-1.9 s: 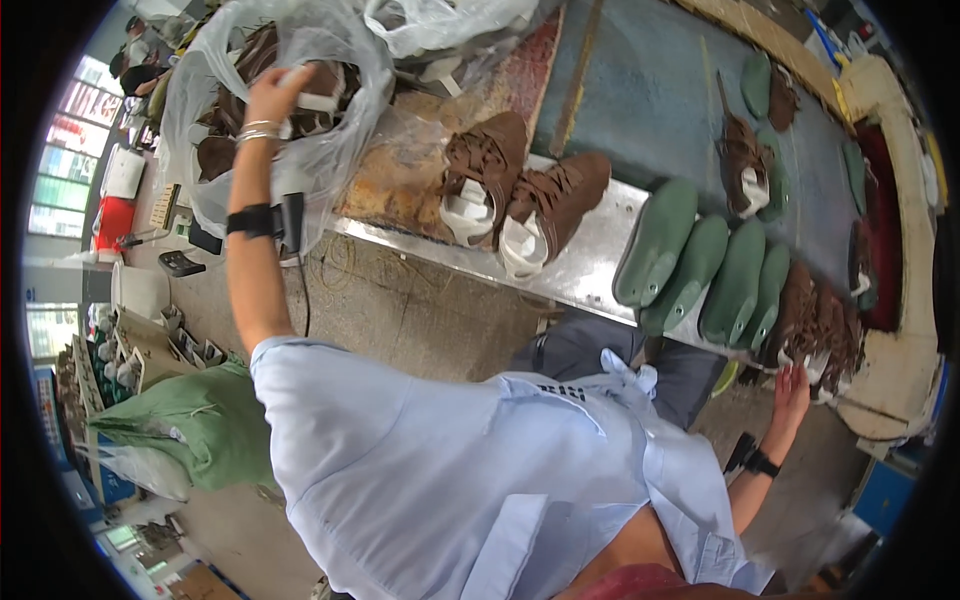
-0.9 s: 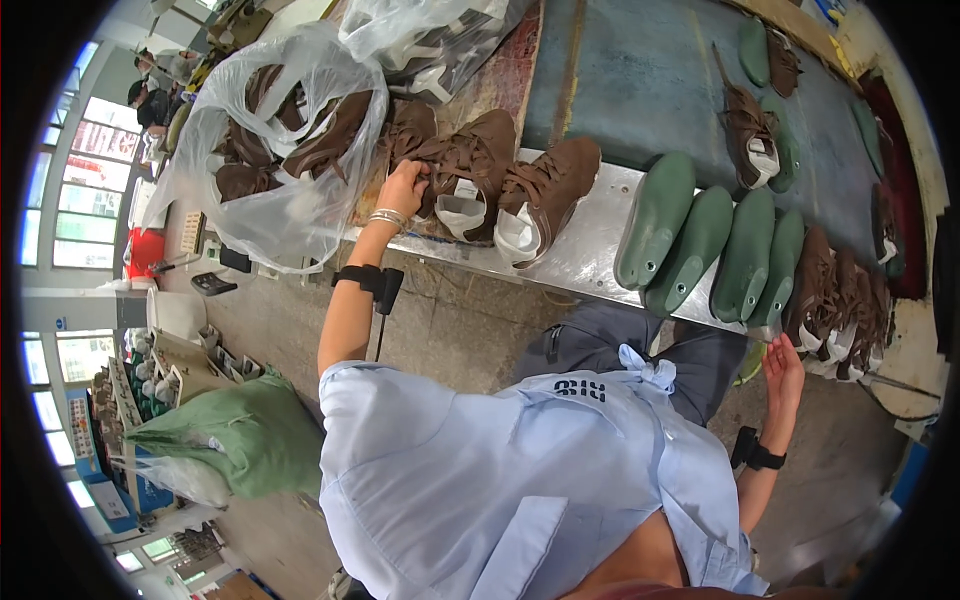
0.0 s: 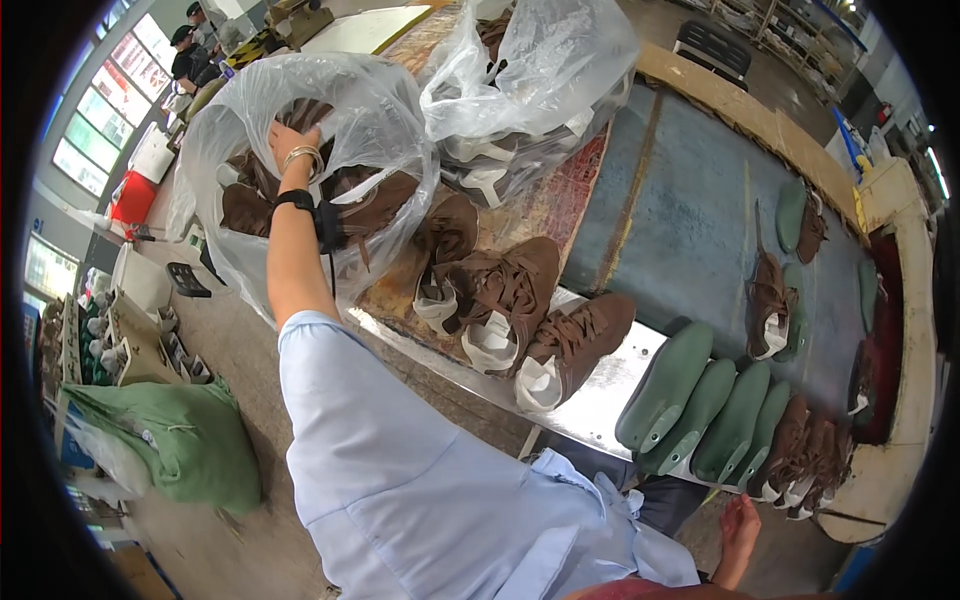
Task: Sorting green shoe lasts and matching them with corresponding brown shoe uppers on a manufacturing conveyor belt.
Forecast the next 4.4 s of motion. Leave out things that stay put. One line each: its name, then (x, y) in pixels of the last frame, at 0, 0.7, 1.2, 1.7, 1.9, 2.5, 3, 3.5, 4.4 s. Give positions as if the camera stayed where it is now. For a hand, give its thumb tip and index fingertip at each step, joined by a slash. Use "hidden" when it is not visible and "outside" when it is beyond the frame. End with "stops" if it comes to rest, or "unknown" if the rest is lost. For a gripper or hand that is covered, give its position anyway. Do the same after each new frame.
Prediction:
brown shoe upper with white heel: hidden hidden (311, 135) (308, 398) (495, 533) (762, 462) (733, 454) (747, 474) (764, 469)
left hand: (315, 128)/(272, 124) (273, 176)/(277, 173) (320, 183)/(321, 156) (263, 382)/(263, 369) (441, 558)/(443, 516) (703, 505)/(725, 502) (716, 487)/(738, 466) (721, 494)/(737, 498) (711, 505)/(726, 511)
right hand: (749, 499)/(743, 497) (734, 491)/(730, 485) (732, 501)/(726, 496) (730, 492)/(724, 479) (695, 496)/(686, 478) (767, 473)/(758, 450) (761, 463)/(756, 433) (760, 471)/(753, 442) (768, 482)/(766, 456)

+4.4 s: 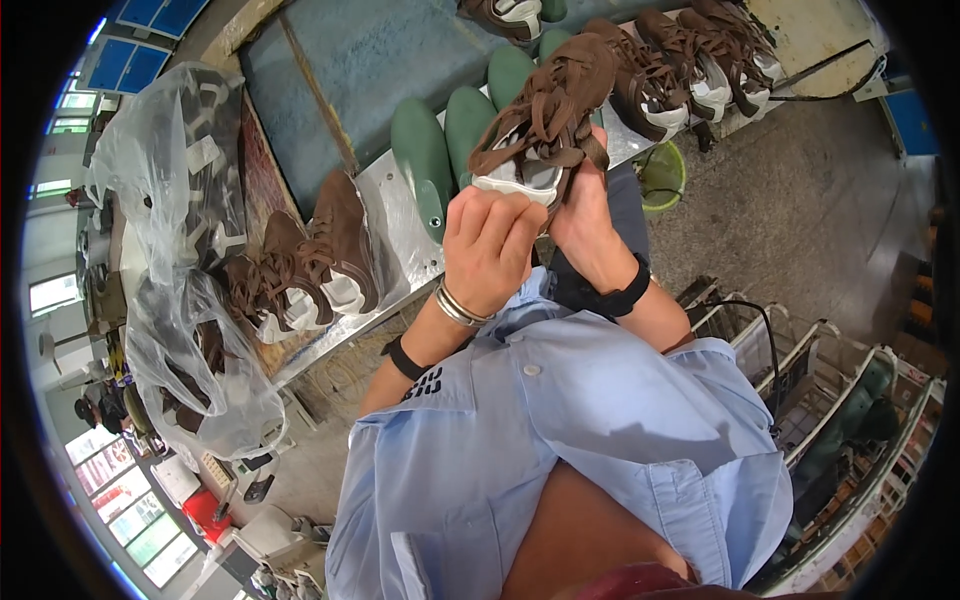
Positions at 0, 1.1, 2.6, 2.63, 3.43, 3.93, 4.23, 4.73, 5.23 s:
brown shoe upper with white heel: (546, 123) (466, 148) (528, 117) (528, 117) (503, 139) (509, 140) (382, 193) (373, 224) (373, 224)
left hand: (531, 216)/(537, 209) (427, 224)/(421, 192) (443, 214)/(451, 209) (441, 214)/(450, 209) (447, 219)/(457, 217) (431, 238)/(452, 224) (386, 257)/(401, 233) (394, 281)/(360, 273) (367, 293)/(360, 291)
right hand: (591, 122)/(549, 109) (533, 127)/(488, 124) (567, 119)/(536, 103) (570, 117)/(538, 102) (560, 129)/(527, 114) (540, 125)/(502, 125) (442, 175)/(437, 171) (440, 218)/(427, 210) (439, 241)/(427, 242)

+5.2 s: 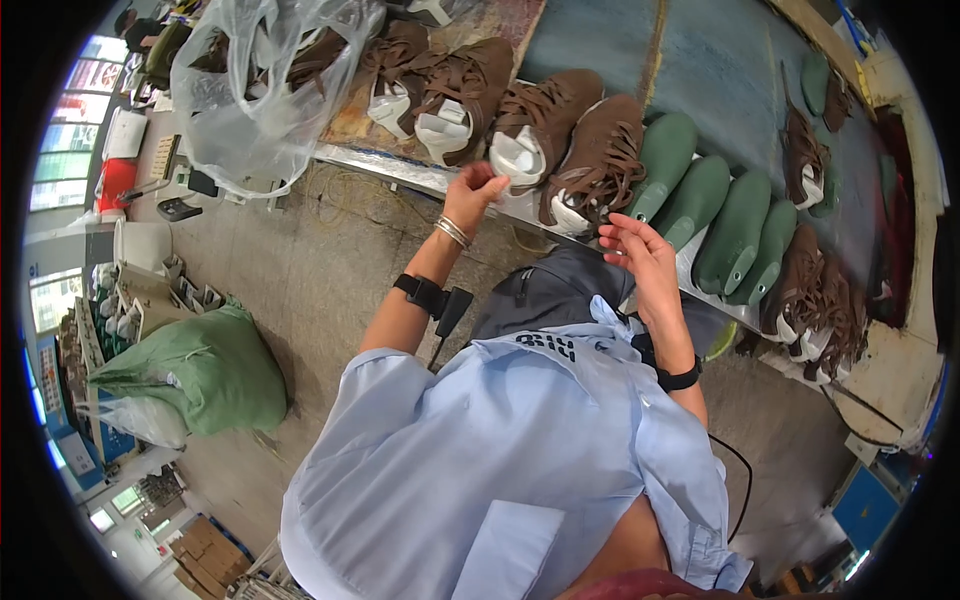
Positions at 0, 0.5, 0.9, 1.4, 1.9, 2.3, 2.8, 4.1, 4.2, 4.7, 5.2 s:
brown shoe upper with white heel: (462, 99) (464, 102) (468, 105) (471, 103) (470, 105) (472, 100) (474, 91) (475, 94) (475, 94) (480, 97) (475, 83)
left hand: (497, 181)/(488, 172) (437, 129)/(414, 128) (422, 132)/(424, 140) (424, 127)/(427, 141) (428, 151)/(430, 162) (449, 158)/(445, 136) (458, 151)/(457, 142) (460, 158)/(456, 151) (461, 156)/(457, 150) (412, 111)/(401, 98) (414, 131)/(410, 125)
right hand: (622, 229)/(608, 216) (620, 231)/(604, 220) (618, 233)/(603, 225) (622, 236)/(607, 227) (622, 237)/(607, 228) (606, 235)/(592, 225) (492, 143)/(493, 126) (498, 162)/(497, 153) (499, 162)/(498, 154) (510, 171)/(505, 161) (469, 127)/(463, 117)

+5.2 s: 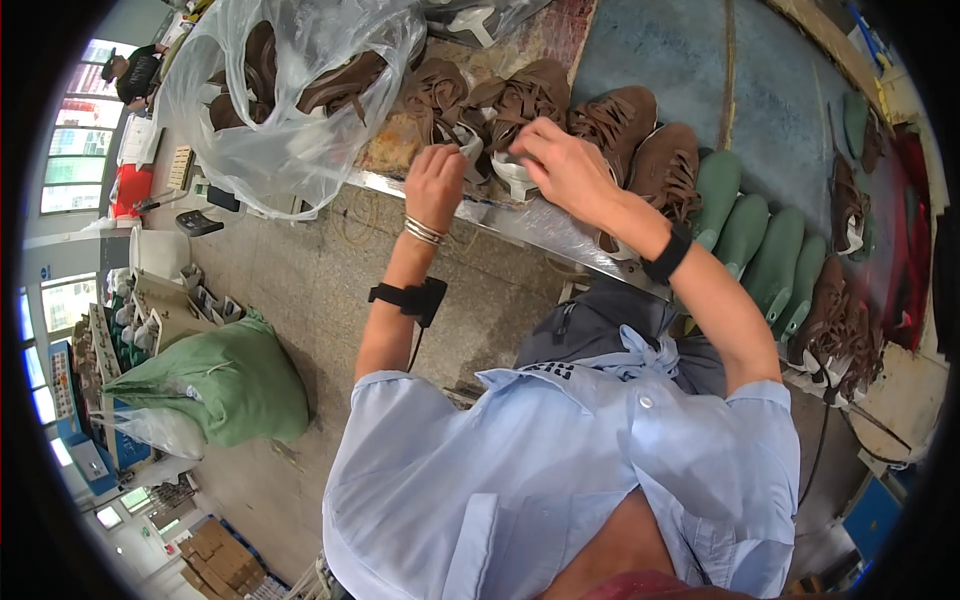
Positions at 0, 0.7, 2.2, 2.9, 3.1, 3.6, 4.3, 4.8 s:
brown shoe upper with white heel: (442, 111) (432, 115) (443, 114) (443, 114) (451, 116) (443, 103) (517, 128) (517, 128)
green shoe last: (802, 285) (802, 285) (802, 285) (802, 285) (802, 285) (802, 285) (802, 285) (818, 305)
left hand: (465, 162)/(462, 157) (471, 175)/(472, 168) (438, 163)/(451, 179) (441, 165)/(453, 178) (462, 170)/(461, 180) (469, 121)/(455, 119) (491, 116)/(489, 114) (779, 208)/(813, 187)
right hand: (528, 164)/(521, 153) (493, 168)/(489, 160) (494, 169)/(490, 161) (496, 168)/(492, 160) (526, 182)/(513, 169) (657, 329)/(652, 309) (767, 348)/(786, 340) (804, 338)/(802, 323)

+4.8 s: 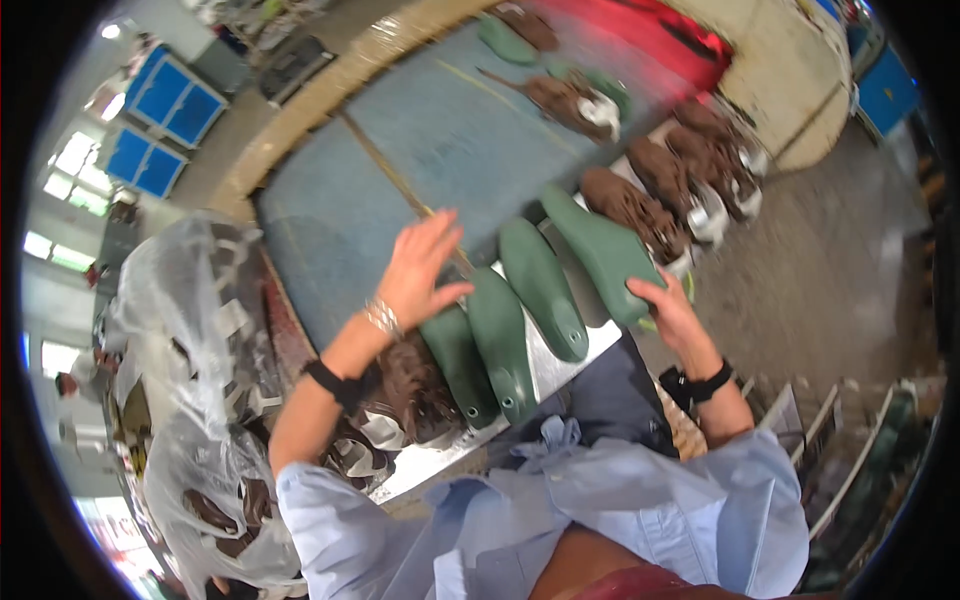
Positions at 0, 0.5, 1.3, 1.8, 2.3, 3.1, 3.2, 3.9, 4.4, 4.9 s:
green shoe last: (603, 255) (520, 350) (312, 211) (342, 207) stops
brown shoe upper with white heel: (636, 219) (636, 219) (636, 219) (597, 234) (450, 184) (357, 179) stops
left hand: (466, 288)/(459, 235) (500, 418)/(528, 377) (330, 208)/(297, 218) (474, 264)/(468, 182) (449, 236)/(411, 191) (393, 213)/(380, 207) (392, 259)/(377, 243) (479, 432)/(451, 412) (420, 409)/(414, 393) (445, 396)/(439, 390)
right hand: (633, 284)/(627, 265) (594, 314)/(571, 300) (688, 258)/(702, 234) (677, 247)/(678, 218) (656, 212)/(652, 188) (639, 279)/(634, 259) (634, 271)/(631, 254) (629, 269)/(629, 247) (622, 266)/(621, 244) (639, 271)/(637, 249)

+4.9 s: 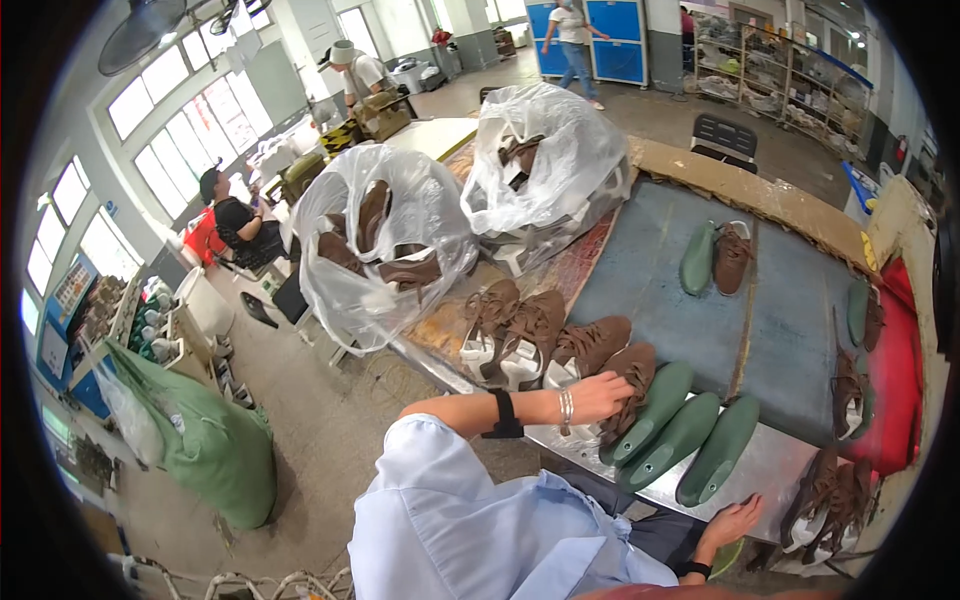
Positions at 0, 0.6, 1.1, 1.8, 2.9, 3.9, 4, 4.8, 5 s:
left hand: (608, 415)/(609, 408) (635, 384)/(650, 365) (629, 399)/(652, 384) (630, 406)/(646, 390) (610, 413)/(626, 399) (603, 421)/(606, 409) (603, 422)/(609, 408) (611, 420)/(613, 410) (596, 422)/(612, 405)
right hand: (742, 507)/(758, 495) (747, 501)/(761, 490) (750, 497)/(764, 487) (756, 489)/(770, 479) (747, 499)/(761, 487) (744, 498)/(758, 488) (745, 499)/(758, 488) (672, 421)/(674, 405) (610, 418)/(613, 404)

